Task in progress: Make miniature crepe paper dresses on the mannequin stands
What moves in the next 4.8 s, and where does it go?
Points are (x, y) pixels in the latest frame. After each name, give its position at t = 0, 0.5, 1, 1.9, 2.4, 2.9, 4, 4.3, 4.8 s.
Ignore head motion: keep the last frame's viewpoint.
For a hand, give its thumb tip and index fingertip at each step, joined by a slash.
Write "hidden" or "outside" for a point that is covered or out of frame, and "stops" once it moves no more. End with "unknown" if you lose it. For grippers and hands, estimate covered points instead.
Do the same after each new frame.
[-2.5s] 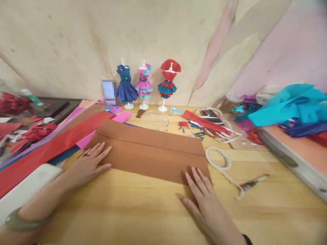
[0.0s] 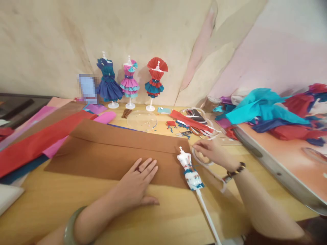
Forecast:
white mini mannequin stand with teal paper remnants: (193, 179) (195, 178) (165, 151) (143, 147) (142, 146) (144, 145) (139, 142) (141, 143) (142, 143)
left hand: (158, 204)/(158, 168) (158, 204)/(160, 171) (159, 185)/(158, 162) (141, 158)/(138, 161) (140, 157)/(136, 161) (141, 156)/(137, 160) (136, 152)/(134, 158) (138, 154)/(135, 159) (138, 154)/(134, 159)
right hand: (195, 145)/(196, 151) (202, 199)/(211, 211) (167, 173)/(174, 181) (149, 137)/(150, 143) (153, 137)/(154, 146) (162, 132)/(158, 135) (158, 131)/(159, 142) (151, 137)/(152, 145) (163, 126)/(161, 131)

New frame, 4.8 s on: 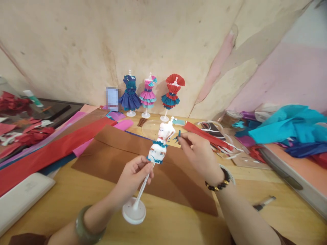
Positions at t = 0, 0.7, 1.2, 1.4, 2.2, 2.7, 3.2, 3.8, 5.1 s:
white mini mannequin stand with teal paper remnants: (157, 152) (160, 156) (157, 154) (156, 153) (151, 148) (153, 149) (153, 147) (155, 147) (180, 118)
left hand: (154, 164)/(149, 168) (156, 168)/(152, 171) (151, 166)/(152, 167) (150, 164)/(151, 164) (142, 159)/(143, 159) (143, 159)/(144, 159) (141, 158)/(144, 158) (142, 157)/(145, 157) (179, 126)/(175, 129)
right hand: (179, 139)/(177, 143) (181, 138)/(175, 139) (166, 149)/(168, 155) (170, 147)/(170, 155) (178, 142)/(175, 141) (168, 150)/(164, 151) (156, 161)/(150, 157) (156, 160)/(151, 163) (198, 118)/(197, 127)

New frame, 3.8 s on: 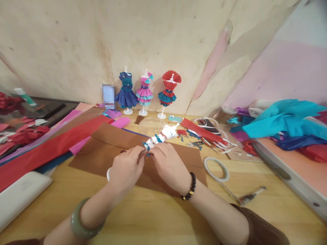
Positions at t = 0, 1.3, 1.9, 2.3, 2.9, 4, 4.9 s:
white mini mannequin stand with teal paper remnants: (152, 143) (177, 114) (174, 113) (176, 115) (181, 114) (174, 115) (172, 112)
left hand: (140, 153)/(142, 153) (175, 122)/(172, 125) (167, 121)/(167, 122) (169, 122)/(170, 120) (171, 121)/(173, 120) (168, 121)/(168, 121) (164, 119)/(165, 119)
right hand: (153, 155)/(148, 158) (194, 115)/(193, 123) (196, 103)/(195, 110) (185, 112)/(184, 117) (192, 111)/(191, 120) (184, 115)/(182, 116) (183, 118)/(180, 121)

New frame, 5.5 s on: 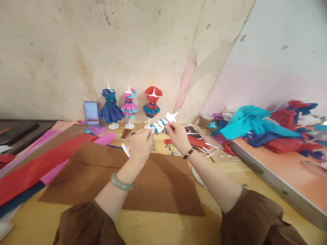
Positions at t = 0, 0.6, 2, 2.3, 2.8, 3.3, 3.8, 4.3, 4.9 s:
white mini mannequin stand with teal paper remnants: (158, 127) (158, 127) (155, 127) (155, 128) (151, 127) (151, 127) (153, 128) (156, 124) (151, 121)
right hand: (165, 126)/(165, 130) (165, 129)/(165, 133) (167, 133)/(168, 139) (160, 133)/(160, 137) (165, 136)/(164, 141) (177, 147)/(175, 146) (181, 149)/(178, 147) (153, 141)/(150, 141) (153, 130)/(154, 132)

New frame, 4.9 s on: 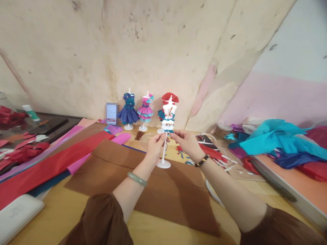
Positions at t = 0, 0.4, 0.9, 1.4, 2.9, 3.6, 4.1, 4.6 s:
white mini mannequin stand with teal paper remnants: (168, 126) (170, 127) (162, 128) (162, 126) (169, 128) (185, 122) (182, 123) (182, 124)
left hand: (168, 134)/(168, 138) (169, 135)/(169, 143) (162, 134)/(161, 141) (162, 132)/(164, 134) (168, 134)/(170, 139) (157, 140)/(157, 136) (161, 145)/(159, 140) (168, 150)/(170, 144)
right hand: (170, 135)/(170, 137) (174, 135)/(175, 142) (179, 135)/(181, 139) (179, 144)/(182, 145) (176, 138)/(171, 136) (180, 122)/(183, 120) (175, 130)/(183, 119) (200, 167)/(208, 180)

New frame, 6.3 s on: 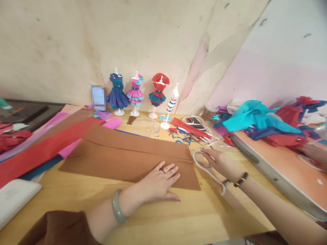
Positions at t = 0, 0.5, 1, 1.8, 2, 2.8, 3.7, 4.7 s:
small dark thread snips: (186, 140) (186, 140) (186, 140) (178, 135) (180, 132) (178, 130) (179, 136) (208, 148)
left hand: (181, 202)/(182, 175) (180, 200)/(181, 176) (180, 200)/(181, 176) (180, 201)/(181, 175) (181, 202)/(181, 176) (180, 201)/(181, 175) (171, 136)/(166, 128) (178, 139)/(178, 133)
right hand: (205, 154)/(200, 152) (193, 138)/(185, 131) (196, 135)/(195, 137) (182, 138)/(180, 138) (183, 135)/(182, 137) (180, 136)/(180, 138) (184, 139)/(185, 144) (209, 151)/(209, 154)

